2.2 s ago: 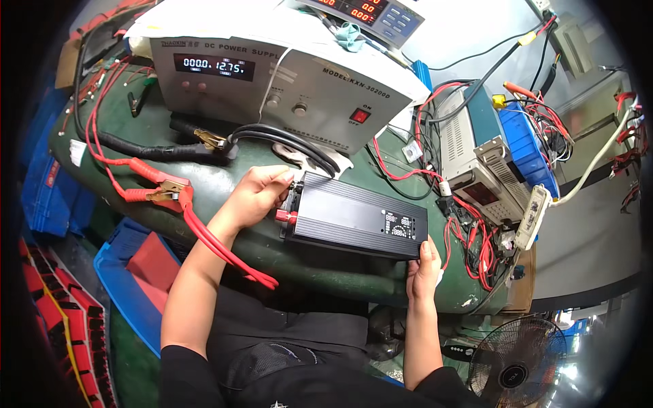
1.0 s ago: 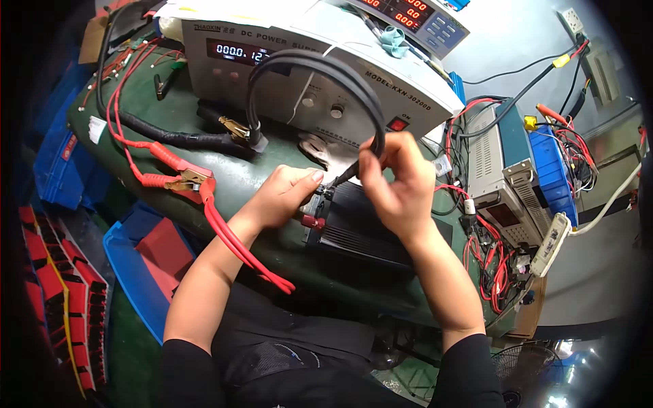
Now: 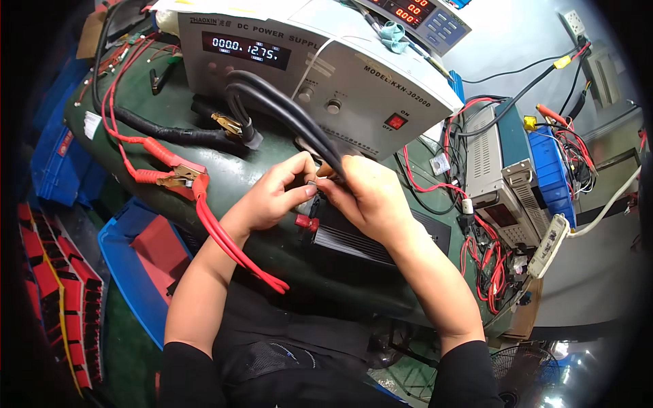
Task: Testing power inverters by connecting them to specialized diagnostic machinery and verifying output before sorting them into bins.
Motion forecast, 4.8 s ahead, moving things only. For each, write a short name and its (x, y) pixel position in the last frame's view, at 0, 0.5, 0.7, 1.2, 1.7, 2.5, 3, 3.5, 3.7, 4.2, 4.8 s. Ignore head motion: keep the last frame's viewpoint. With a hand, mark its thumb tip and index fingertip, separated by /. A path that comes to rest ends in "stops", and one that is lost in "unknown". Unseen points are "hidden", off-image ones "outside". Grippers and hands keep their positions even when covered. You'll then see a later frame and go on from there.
thick black double cable: (278, 103) (282, 97) (279, 101) (305, 86) (333, 79) (320, 68) (353, 79) (343, 69) (341, 67) (336, 68) (298, 64)
red terminal cap: (302, 220) (302, 220) (302, 220) (302, 220) (302, 220) (304, 197) (306, 199) (301, 195) (303, 197) (300, 196) (292, 185)
black terminal cap: (309, 182) hidden hidden hidden (317, 185) (315, 167) stops
left hand: (317, 187)/(307, 186) (317, 179)/(306, 196) (316, 184)/(308, 190) (319, 183)/(314, 203) (312, 179)/(303, 191) (303, 180)/(297, 202) (306, 193)/(302, 202) (309, 193)/(295, 208) (308, 195)/(295, 206) (305, 193)/(295, 203) (301, 185)/(298, 195)
right hand: (324, 184)/(325, 169) (323, 178)/(327, 173) (320, 179)/(327, 174) (328, 174)/(328, 176) (334, 164)/(331, 167) (331, 146)/(332, 152) (334, 145)/(330, 154) (336, 145)/(331, 155) (337, 144)/(330, 154) (335, 144)/(331, 154) (339, 172)/(343, 141)

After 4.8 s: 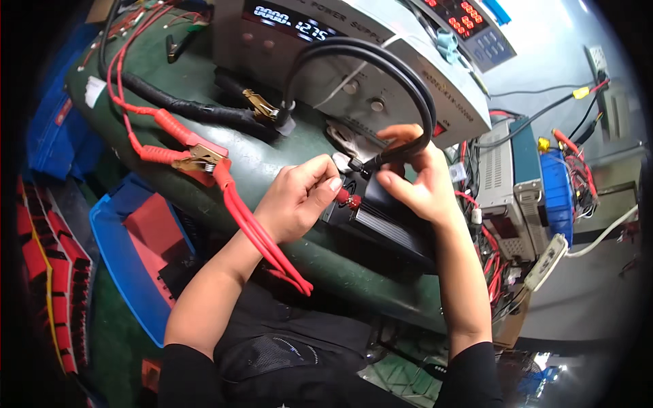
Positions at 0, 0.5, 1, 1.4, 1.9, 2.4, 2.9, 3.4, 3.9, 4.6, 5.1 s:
thick black double cable: (369, 53) (375, 76) stops
thick red double cable: (276, 259) (284, 252) (310, 255) (371, 189) (351, 165) (356, 190) (351, 153) (347, 159) (340, 163) (338, 152) (332, 174)
left hand: (336, 181)/(329, 190) (319, 161)/(321, 181) (291, 298)/(308, 282) (325, 282)/(326, 244) (238, 270)/(238, 269) (242, 264)/(235, 265) (242, 264)/(231, 268) (240, 264)/(228, 269) (240, 263)/(229, 269) (243, 261)/(231, 266) (255, 268)/(248, 271)
right hand: (381, 173)/(384, 141) (294, 309)/(295, 270) (314, 304)/(319, 293) (381, 243)/(387, 235) (378, 195)/(388, 189) (385, 200)/(402, 194) (381, 186)/(405, 188) (381, 184)/(400, 186) (376, 186)/(396, 188) (371, 185)/(390, 186) (367, 197)/(389, 189)

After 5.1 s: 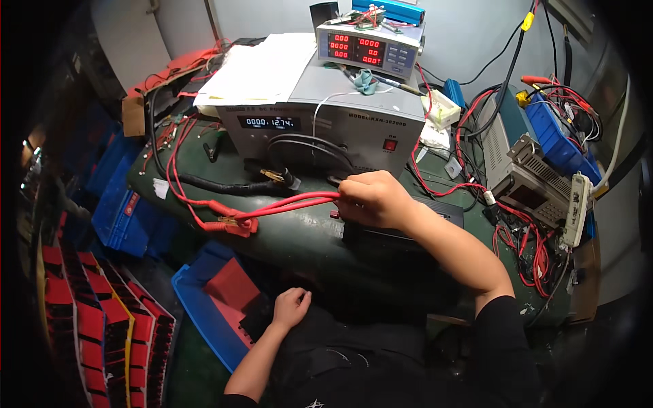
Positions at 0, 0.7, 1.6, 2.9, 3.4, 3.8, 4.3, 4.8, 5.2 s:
thick red double cable: (301, 201) (309, 209) (301, 199) (311, 190) (311, 189) (315, 185) (324, 193) stops
white plug on red wire: hidden hidden hidden hidden hidden hidden (479, 286) (452, 230) (456, 211)
left hand: (308, 293)/(304, 297) (330, 217)/(337, 212) (336, 220)/(349, 198) (320, 211)/(312, 209) (317, 215)/(308, 214) (315, 216)/(306, 212) (387, 277)/(390, 271) (448, 216)/(447, 202) (459, 217)/(455, 217)
right hand: (340, 211)/(348, 200) (347, 215)/(346, 204) (351, 195)/(349, 191) (335, 203)/(347, 197) (333, 202)/(344, 197) (331, 207)/(334, 191) (474, 292)/(480, 273) (447, 238)/(454, 222) (451, 220)/(458, 213)

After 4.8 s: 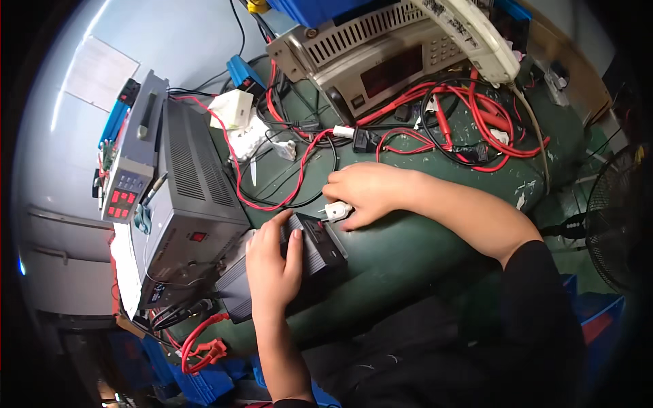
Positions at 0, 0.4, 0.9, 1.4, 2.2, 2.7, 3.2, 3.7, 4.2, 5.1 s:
white plug on red wire: (338, 211) (326, 188) (332, 188) (331, 189) (323, 219) (322, 225) (316, 228) stops
left hand: (296, 231)/(287, 214) (306, 219)/(313, 213) (307, 222)/(317, 218) (308, 222)/(314, 218) (306, 296)/(276, 284) stops
right hand: (341, 224)/(335, 198) (328, 203)/(333, 182) (333, 200)/(339, 180) (331, 201)/(335, 182) (332, 231)/(323, 210) (332, 248)/(295, 214) (336, 252)/(286, 210) stops

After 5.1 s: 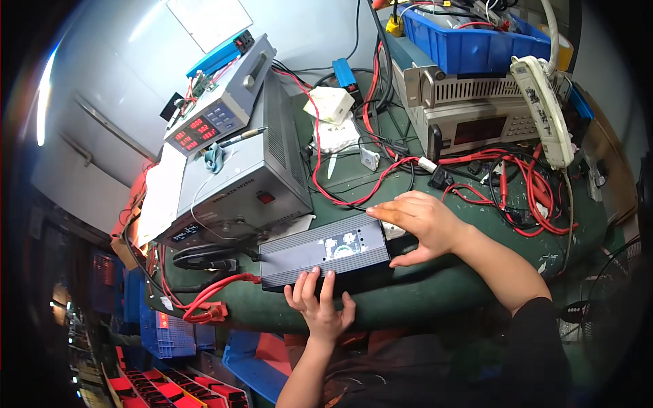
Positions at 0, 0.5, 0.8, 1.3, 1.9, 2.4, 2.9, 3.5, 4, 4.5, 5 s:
gray power supply knob: hidden hidden hidden hidden hidden (247, 239) (244, 230) stops
left hand: (345, 293)/(331, 272) (344, 294)/(330, 274) (345, 294)/(331, 274) (346, 298)/(329, 274) (254, 281)/(250, 274) (249, 237)/(253, 240) (249, 240)/(235, 231) (268, 239)/(239, 223) (261, 239)/(236, 226) (263, 239)/(233, 224) (266, 240)/(232, 222)

